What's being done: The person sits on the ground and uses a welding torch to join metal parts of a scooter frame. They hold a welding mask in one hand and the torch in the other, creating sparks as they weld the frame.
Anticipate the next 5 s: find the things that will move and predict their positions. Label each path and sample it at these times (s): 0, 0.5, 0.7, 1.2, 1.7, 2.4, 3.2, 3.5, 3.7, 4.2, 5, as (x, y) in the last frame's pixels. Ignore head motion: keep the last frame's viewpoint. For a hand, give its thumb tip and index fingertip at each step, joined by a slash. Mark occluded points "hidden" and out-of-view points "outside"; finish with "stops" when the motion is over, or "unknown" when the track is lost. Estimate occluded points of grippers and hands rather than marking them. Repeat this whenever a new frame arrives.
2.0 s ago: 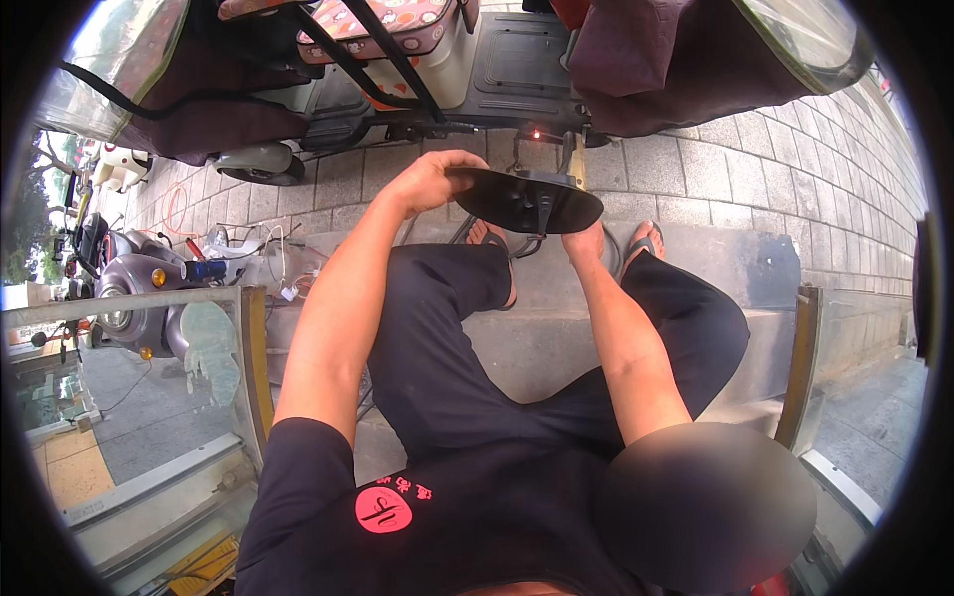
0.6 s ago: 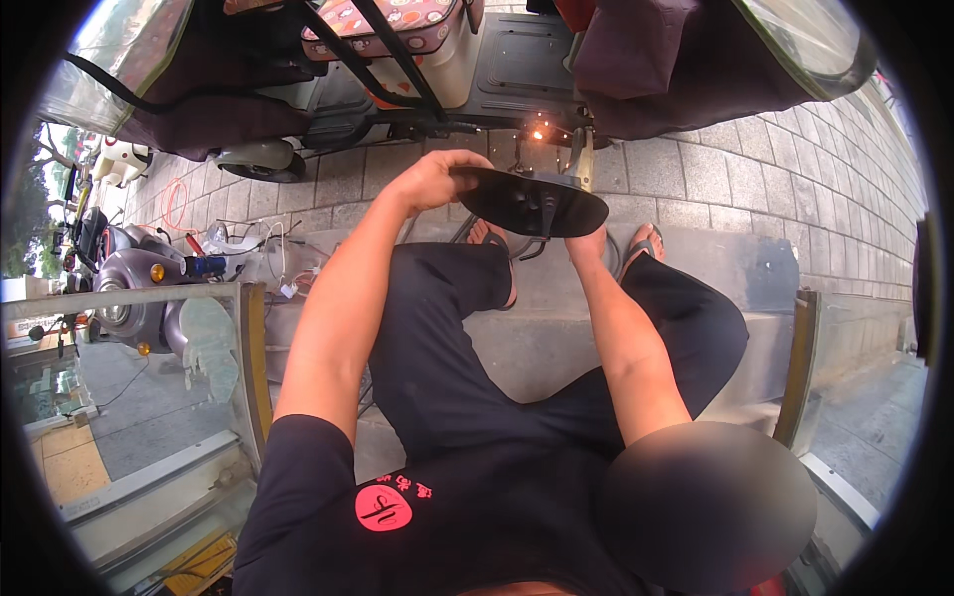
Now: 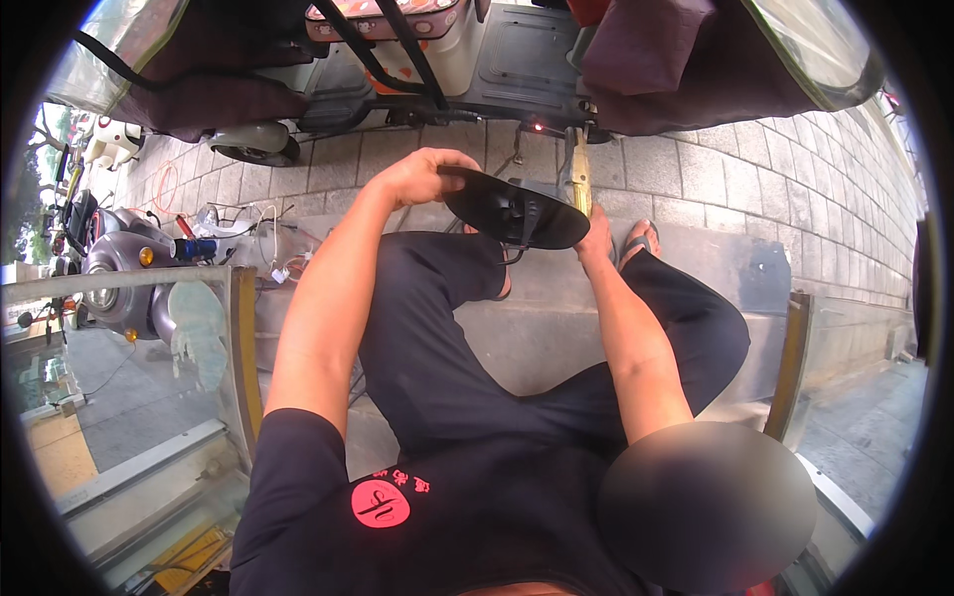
black welding mask: (516, 209) (511, 214) (512, 211) (520, 205) (517, 212) (485, 199) (493, 174) (492, 176) (496, 178) (497, 188) (503, 177)
yellow welding torch (electrode holder): (580, 182) (578, 178) (579, 182) (573, 175) (562, 150) (527, 168) (511, 146) (510, 147) (510, 148) (519, 157) (514, 149)
left hand: (464, 186)/(479, 176) (457, 188)/(475, 180) (460, 187)/(477, 178) (469, 182)/(485, 174) (466, 186)/(484, 178) (427, 183)/(448, 170) (437, 165)/(451, 151) (440, 165)/(453, 152) (440, 167)/(454, 153) (439, 173)/(454, 160) (447, 165)/(459, 151)
right hand: (570, 206)/(586, 211) (599, 203)/(614, 188) (611, 197)/(618, 179) (603, 190)/(613, 173) (585, 176)/(602, 167) (549, 211)/(564, 198) (547, 195)/(548, 184) (547, 193)/(547, 184) (551, 203)/(549, 188) (555, 212)/(560, 194) (546, 199)/(550, 184)

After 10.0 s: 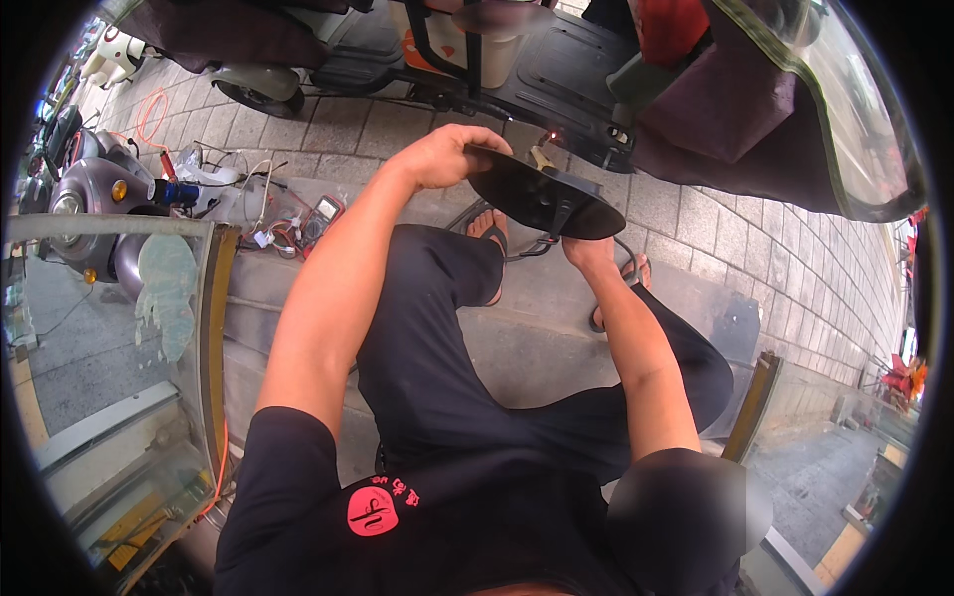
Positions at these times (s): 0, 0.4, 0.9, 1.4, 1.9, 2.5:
black welding mask: (544, 195) (551, 187) (554, 177) (545, 201) stops

